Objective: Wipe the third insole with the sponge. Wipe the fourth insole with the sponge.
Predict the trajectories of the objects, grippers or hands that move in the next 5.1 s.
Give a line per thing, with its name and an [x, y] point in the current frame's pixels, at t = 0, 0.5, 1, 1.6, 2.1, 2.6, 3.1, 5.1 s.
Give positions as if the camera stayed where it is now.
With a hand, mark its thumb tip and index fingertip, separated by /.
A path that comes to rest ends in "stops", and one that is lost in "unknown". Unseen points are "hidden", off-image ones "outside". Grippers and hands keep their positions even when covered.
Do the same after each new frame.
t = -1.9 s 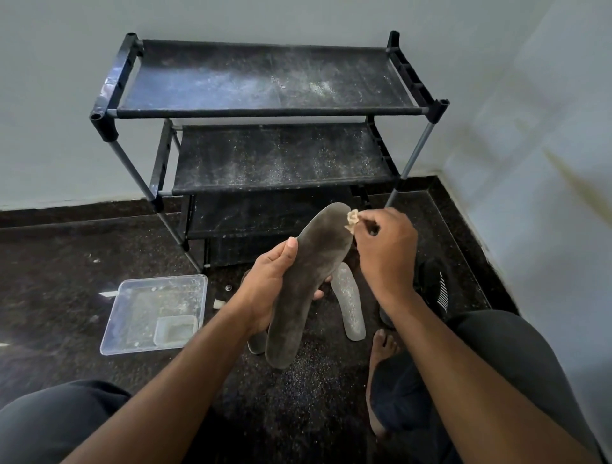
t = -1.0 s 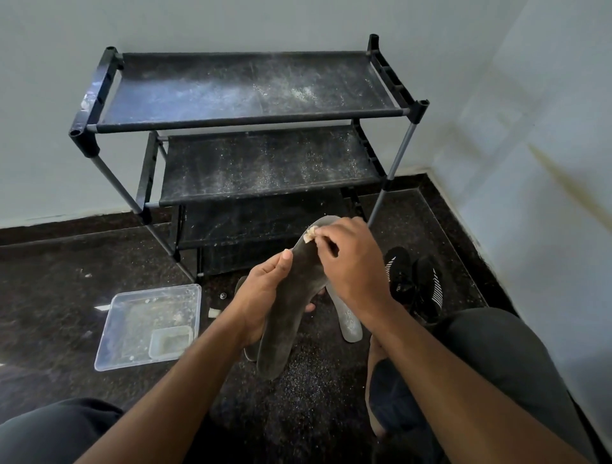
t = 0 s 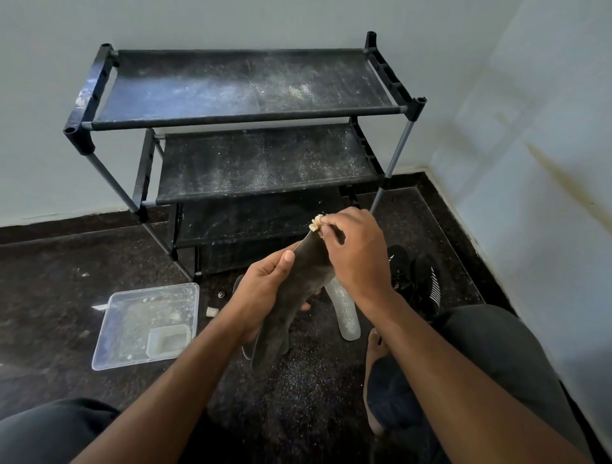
dark grey insole: [292, 294] [291, 292] [289, 285] [287, 275] [281, 266] [274, 257] [290, 292] [311, 321]
dusty light grey insole: [344, 308] [344, 308] [344, 308] [344, 308] [344, 308] [344, 308] [344, 308] [344, 278]
small beige sponge piece: [316, 224] [339, 222] [334, 226] [304, 251] [289, 263] [293, 281] [301, 314] hidden
left hand: [292, 253]/[310, 243] [291, 253]/[308, 244] [284, 247]/[304, 240] [266, 239]/[290, 239] [254, 234]/[279, 234] [240, 230]/[266, 231] [256, 273]/[277, 275] [329, 299]/[332, 294]
right hand: [326, 224]/[324, 221] [342, 221]/[341, 215] [340, 224]/[337, 219] [308, 247]/[305, 247] [293, 260]/[292, 260] [293, 274]/[293, 277] [289, 301]/[300, 317] [355, 293]/[356, 296]

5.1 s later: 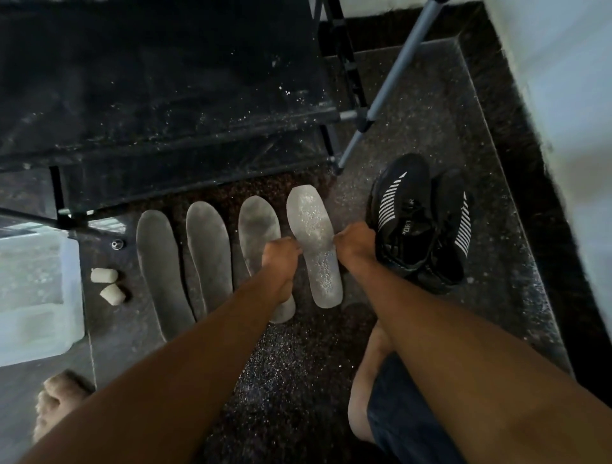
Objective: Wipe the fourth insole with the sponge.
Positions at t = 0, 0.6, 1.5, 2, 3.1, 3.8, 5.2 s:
left hand: [296, 248]/[301, 244] [288, 227]/[303, 240] unknown
right hand: [339, 235]/[340, 238] [330, 243]/[333, 244] outside/[156, 449] unknown

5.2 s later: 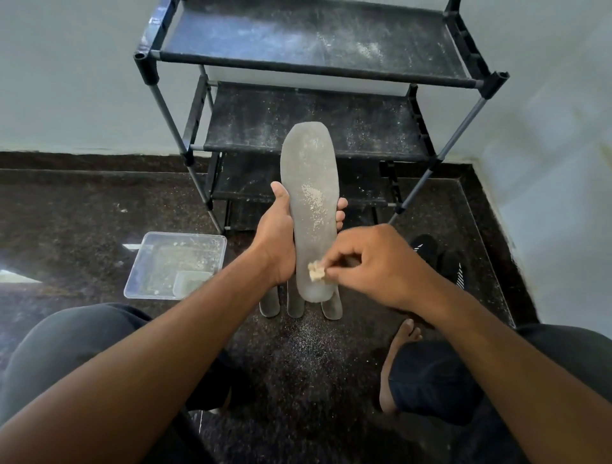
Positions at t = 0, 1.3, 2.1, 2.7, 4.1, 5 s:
dusty light grey insole: [313, 210] [323, 219] [317, 225] [312, 227] [325, 241] [304, 220]
small beige sponge piece: [316, 271] [320, 248] [328, 229] [318, 252] [329, 203] [316, 280]
left hand: [276, 181]/[333, 197] [289, 185]/[347, 210] [295, 197]/[331, 205] [276, 184]/[330, 201] [294, 188]/[336, 205] [265, 174]/[323, 190]
right hand: [323, 272]/[320, 267] [323, 252]/[322, 257] [332, 239]/[328, 235] [322, 257]/[315, 254] [334, 210]/[333, 207] [314, 281]/[310, 283]

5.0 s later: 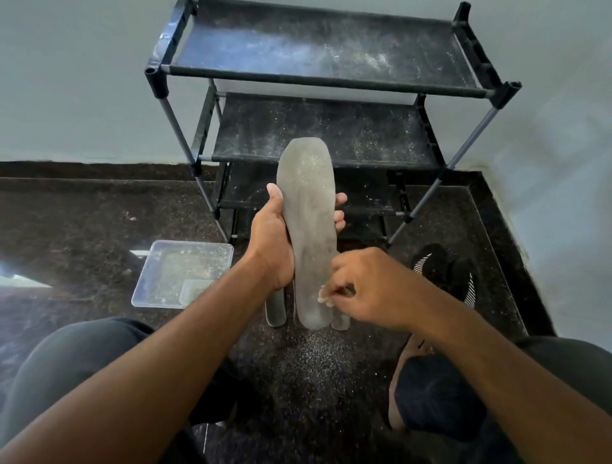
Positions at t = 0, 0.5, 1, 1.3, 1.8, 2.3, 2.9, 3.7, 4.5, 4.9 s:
dusty light grey insole: [312, 232] [308, 228] [302, 222] [299, 221] [312, 197] [316, 191] [314, 196] [313, 201] stops
small beige sponge piece: [324, 295] [323, 266] [311, 319] [330, 269] [328, 234] [322, 237] [316, 241] [304, 260] [305, 251] [304, 249]
left hand: [273, 186]/[332, 202] [268, 184]/[326, 195] [264, 184]/[320, 192] [258, 181]/[315, 189] [278, 180]/[328, 201] [285, 180]/[330, 203] [288, 178]/[330, 207] [280, 180]/[325, 204] [280, 184]/[340, 203] [276, 183]/[331, 201]
right hand: [322, 296]/[318, 298] [321, 269]/[317, 263] [308, 316]/[306, 312] [328, 264]/[324, 258] [331, 238]/[330, 226] [325, 234]/[325, 237] [323, 243]/[319, 235] [308, 259]/[308, 257] [312, 248]/[316, 253] [309, 244]/[316, 252]

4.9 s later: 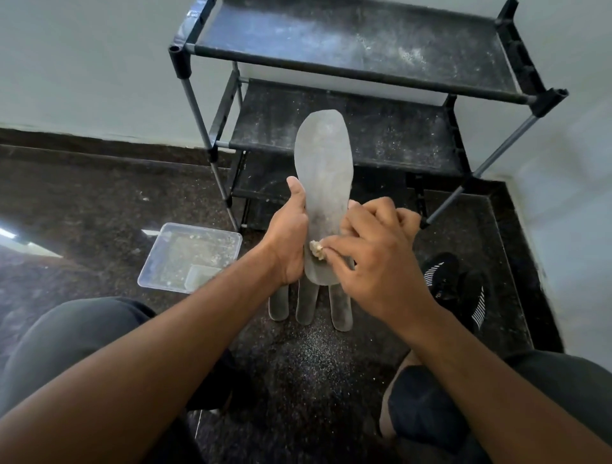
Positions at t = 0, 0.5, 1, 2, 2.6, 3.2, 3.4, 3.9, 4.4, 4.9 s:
dusty light grey insole: [326, 196] [318, 192] [316, 189] [308, 187] [316, 188] [316, 189] [332, 198] [344, 214] [346, 213] [342, 205]
small beige sponge piece: [317, 249] [310, 269] [322, 258] [316, 273] [329, 242] [332, 253] [339, 237] [343, 241] [362, 219] [331, 251]
left hand: [293, 177]/[348, 201] [288, 174]/[352, 195] [281, 173]/[339, 189] [277, 171]/[338, 185] [285, 171]/[343, 190] [289, 173]/[339, 200] [304, 181]/[347, 213] [326, 191]/[354, 224] [327, 195]/[358, 224] [319, 187]/[351, 223]
right hand: [322, 244]/[328, 252] [311, 267]/[317, 274] [322, 252]/[331, 263] [320, 269]/[326, 278] [344, 240]/[345, 246] [343, 250]/[345, 259] [355, 231]/[355, 234] [347, 239]/[351, 238] [370, 218]/[370, 221] [333, 255]/[336, 257]

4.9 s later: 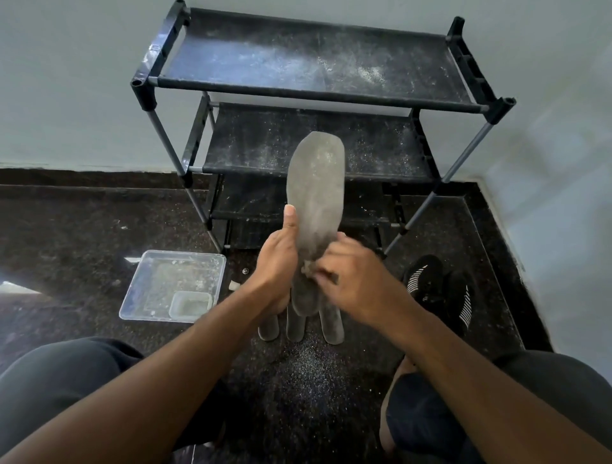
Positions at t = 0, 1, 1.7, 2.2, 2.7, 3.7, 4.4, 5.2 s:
dusty light grey insole: [316, 222] [323, 225] [327, 231] [330, 236] [332, 256] [330, 246] [330, 246] [324, 252]
small beige sponge piece: [309, 269] [315, 251] [316, 250] [313, 252] [335, 234] [314, 281] [322, 255] [314, 263]
left hand: [291, 207]/[326, 239] [295, 212]/[334, 234] [303, 215]/[340, 239] [299, 210]/[342, 236] [305, 215]/[354, 239] [311, 222]/[348, 251] [312, 222]/[346, 246] [307, 222]/[336, 250]
right hand: [311, 272]/[315, 274] [316, 258]/[318, 249] [317, 255]/[320, 253] [315, 252]/[321, 256] [339, 234]/[341, 232] [311, 276]/[312, 277] [325, 256]/[333, 263] [315, 264]/[318, 263]

